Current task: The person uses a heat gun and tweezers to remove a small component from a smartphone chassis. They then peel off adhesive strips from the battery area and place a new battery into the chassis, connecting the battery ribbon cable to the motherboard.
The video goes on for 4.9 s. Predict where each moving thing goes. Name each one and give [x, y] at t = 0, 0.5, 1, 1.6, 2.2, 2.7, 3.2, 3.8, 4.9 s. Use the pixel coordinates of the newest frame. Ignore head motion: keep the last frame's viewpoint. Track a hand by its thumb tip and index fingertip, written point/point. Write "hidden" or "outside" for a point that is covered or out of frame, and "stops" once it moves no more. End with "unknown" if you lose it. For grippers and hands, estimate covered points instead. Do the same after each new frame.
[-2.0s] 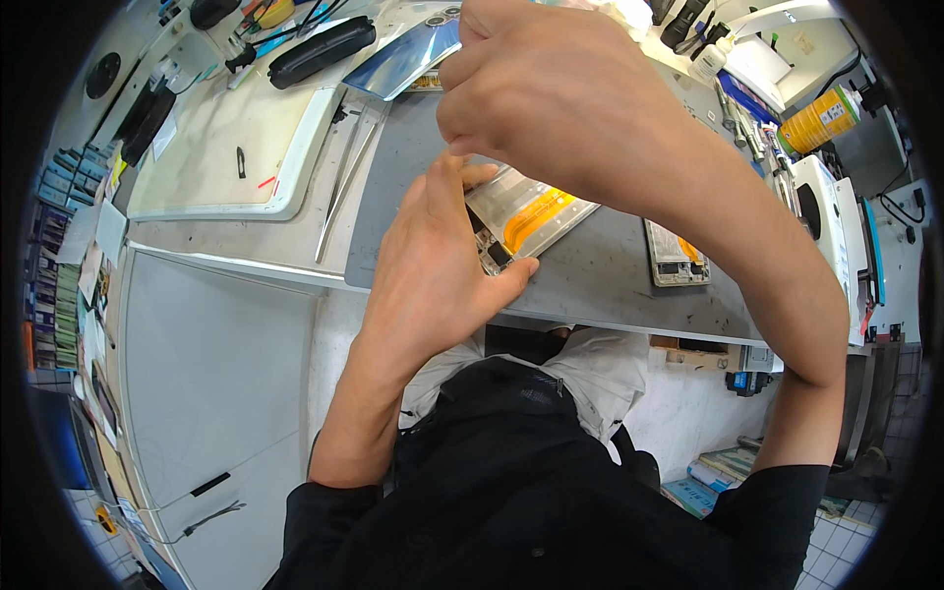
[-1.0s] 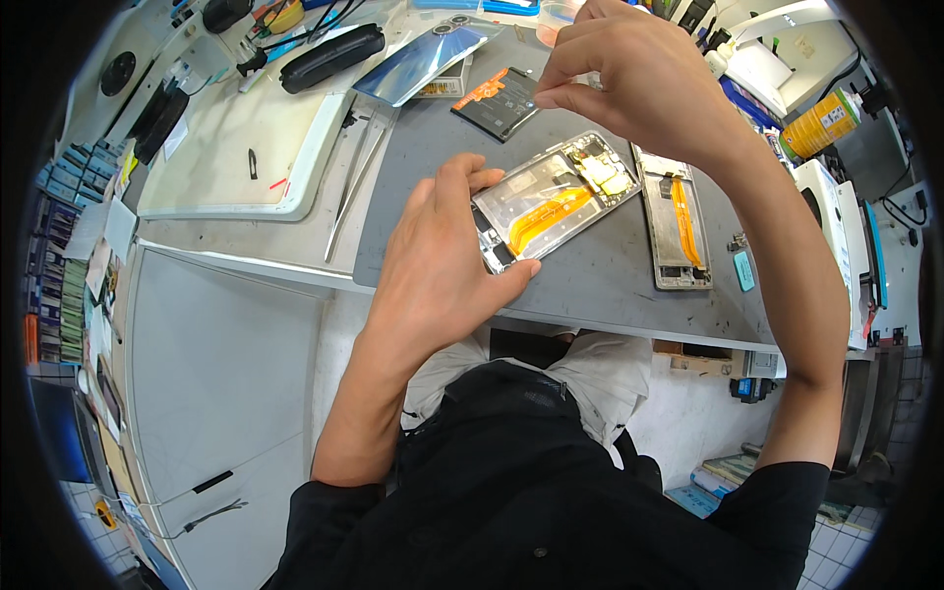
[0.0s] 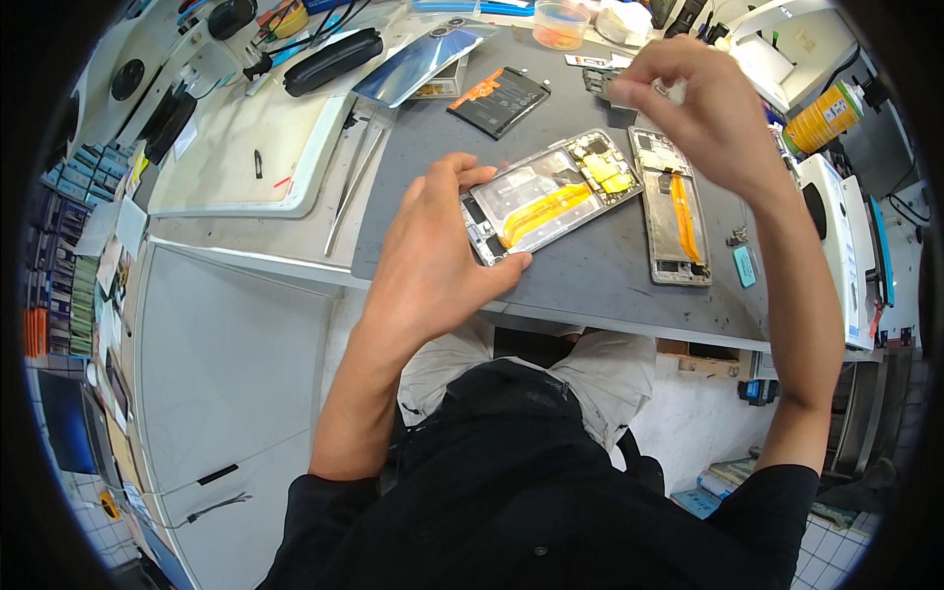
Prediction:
phone chassis with gold motherboard shield: [552, 196] [551, 196] [546, 199] [510, 175] [499, 149] [527, 191] [540, 191] [536, 195] [530, 200]
black battery with orange pull tab: [499, 102] [499, 102] [499, 102] [499, 102] [499, 102] [499, 102] [499, 102] [499, 102] [520, 106]
clear plastic adhesive backing film: [634, 125] hidden hidden [710, 435] hidden hidden hidden hidden hidden
left hand: [511, 257]/[464, 160] [510, 255]/[465, 160] [509, 256]/[466, 162] [475, 224]/[431, 140] [467, 202]/[424, 124] [498, 262]/[447, 165] [509, 272]/[474, 166] [483, 282]/[469, 155] [468, 269]/[462, 151]
right hand: [612, 97]/[625, 95] [643, 82]/[661, 91] [682, 57]/[681, 62] [730, 411]/[717, 412] [582, 282]/[584, 264] [539, 290]/[531, 272] [572, 374]/[561, 357] [765, 273]/[747, 252] [525, 100]/[506, 73]

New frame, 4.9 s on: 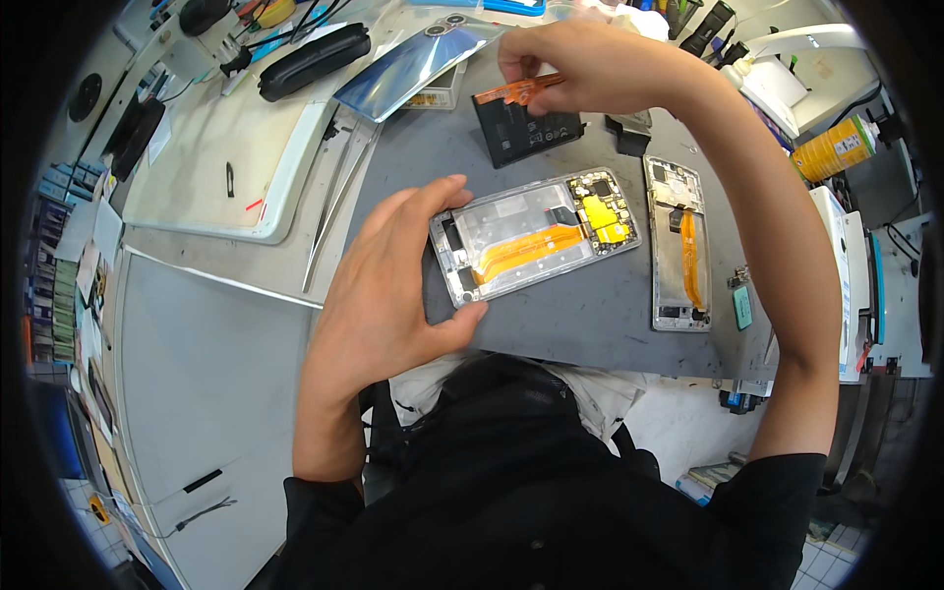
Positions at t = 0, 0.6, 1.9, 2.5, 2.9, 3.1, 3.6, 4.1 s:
black battery with orange pull tab: [528, 122] [546, 201] [532, 238] stops
left hand: [462, 302]/[462, 177] [466, 301]/[452, 165] [465, 296]/[455, 164] [469, 292]/[453, 159] [470, 294]/[452, 162] [472, 294]/[453, 161] [470, 294]/[454, 164] [470, 296]/[454, 171]
right hand: [533, 113]/[514, 81] [552, 172]/[540, 152] [537, 213]/[527, 194] [534, 205]/[525, 191] [532, 205]/[526, 189] [534, 207]/[526, 193] [551, 195]/[523, 191] [583, 199]/[523, 197]

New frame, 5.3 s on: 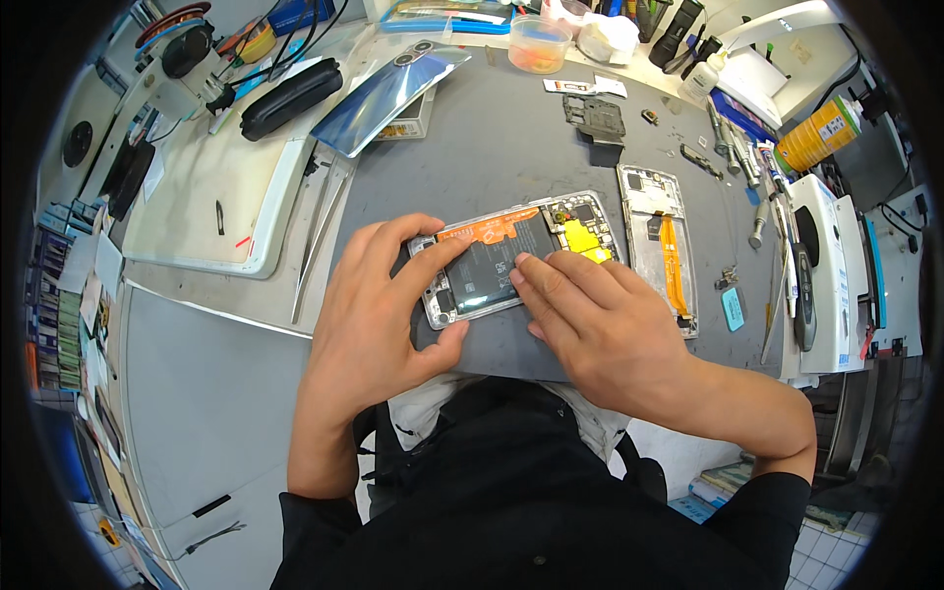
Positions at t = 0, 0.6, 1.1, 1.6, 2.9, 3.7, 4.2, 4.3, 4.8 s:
phone chassis with gold motherboard shield: [513, 258] [492, 241] [494, 239] [494, 239] [538, 241] stops
black battery with orange pull tab: [499, 261] [491, 253] [537, 252] stops
small circuit board with thin antenna cables: [727, 277] [727, 277] [727, 277] [712, 268] [575, 316] [556, 315] [546, 318] stops
left hand: [441, 323]/[459, 241] [451, 348]/[414, 233] [409, 354]/[408, 253] [401, 331]/[417, 242] [485, 331]/[503, 289] [488, 333]/[506, 297] [498, 326]/[511, 302] stops
right hand: [547, 328]/[528, 276] [538, 293]/[552, 289] [706, 236]/[712, 233] [725, 273]/[720, 254] [607, 341]/[605, 314] [587, 337]/[587, 317] [580, 338]/[587, 326] [580, 337]/[586, 325] [578, 338]/[580, 316]

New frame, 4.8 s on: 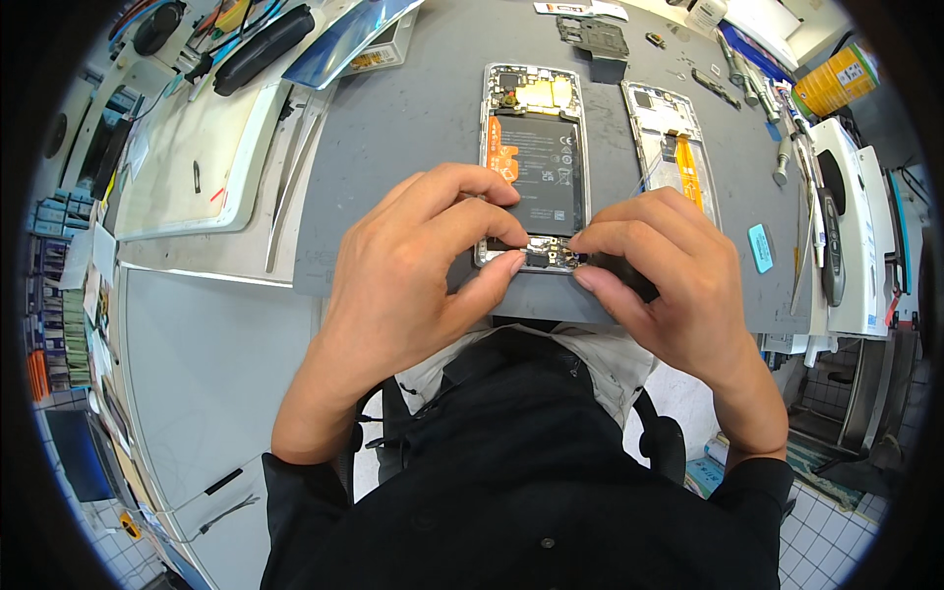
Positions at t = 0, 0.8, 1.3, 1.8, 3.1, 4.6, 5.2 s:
right hand: [587, 276]/[588, 247] [585, 279]/[582, 239] [588, 276]/[578, 233] [588, 268]/[579, 236] [583, 263]/[577, 230] [592, 252]/[584, 229] [586, 253]/[582, 232]

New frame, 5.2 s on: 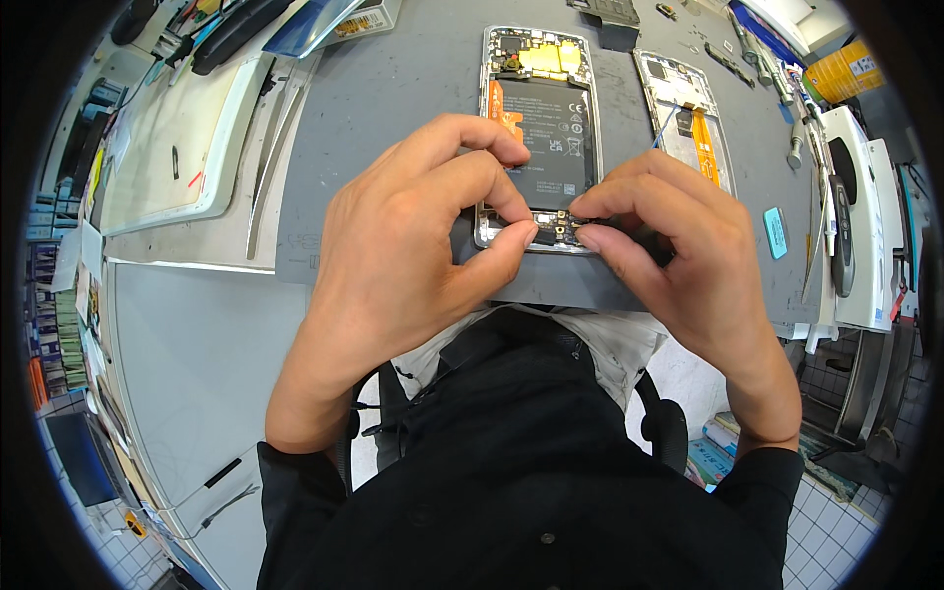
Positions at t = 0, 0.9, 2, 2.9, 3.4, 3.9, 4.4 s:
left hand: [494, 228]/[494, 217] [496, 234]/[494, 222] [504, 238]/[510, 217] [497, 240]/[511, 219] [495, 239]/[509, 218] [497, 241]/[506, 220] [505, 263]/[523, 222]

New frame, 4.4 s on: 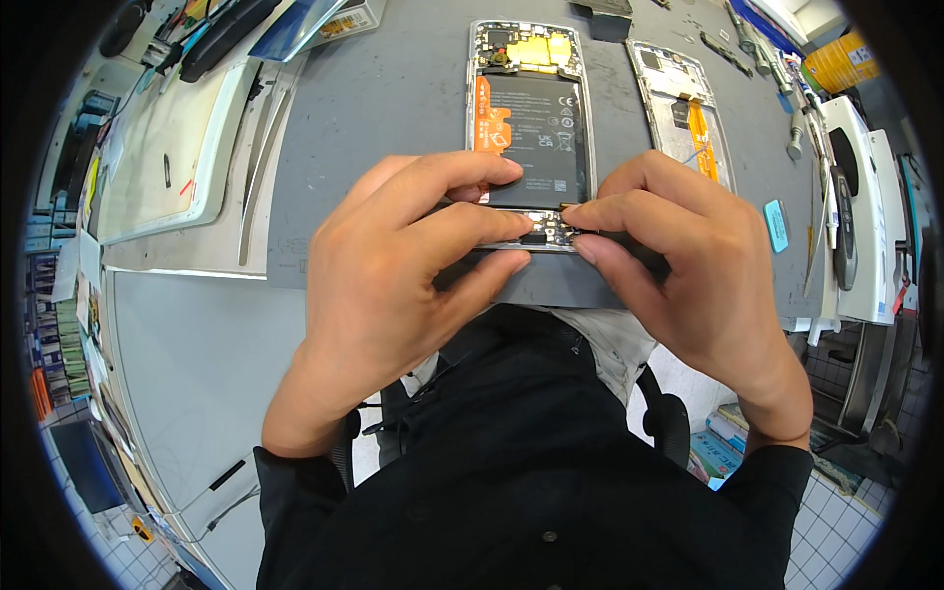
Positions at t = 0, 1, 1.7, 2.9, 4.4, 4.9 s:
phone chassis with gold motherboard shield: [528, 133] [528, 133] [529, 132] [530, 134] [506, 154] [501, 155]
black battery with orange pull tab: [527, 139] [527, 139] [527, 139] [527, 139] [496, 161] [490, 162]
small circuit board with thin antenna cables: [552, 229] [539, 229] [545, 229] [560, 230] [465, 243] [465, 242]
left hand: [498, 261]/[515, 220] [495, 260]/[507, 223] [501, 261]/[509, 223] [498, 252]/[500, 226] [457, 266]/[455, 134] [458, 267]/[452, 134]
right hand: [598, 240]/[588, 218] [576, 261]/[558, 227] [579, 259]/[572, 223] [636, 238]/[626, 203] [557, 245]/[534, 214] [546, 225]/[529, 210]

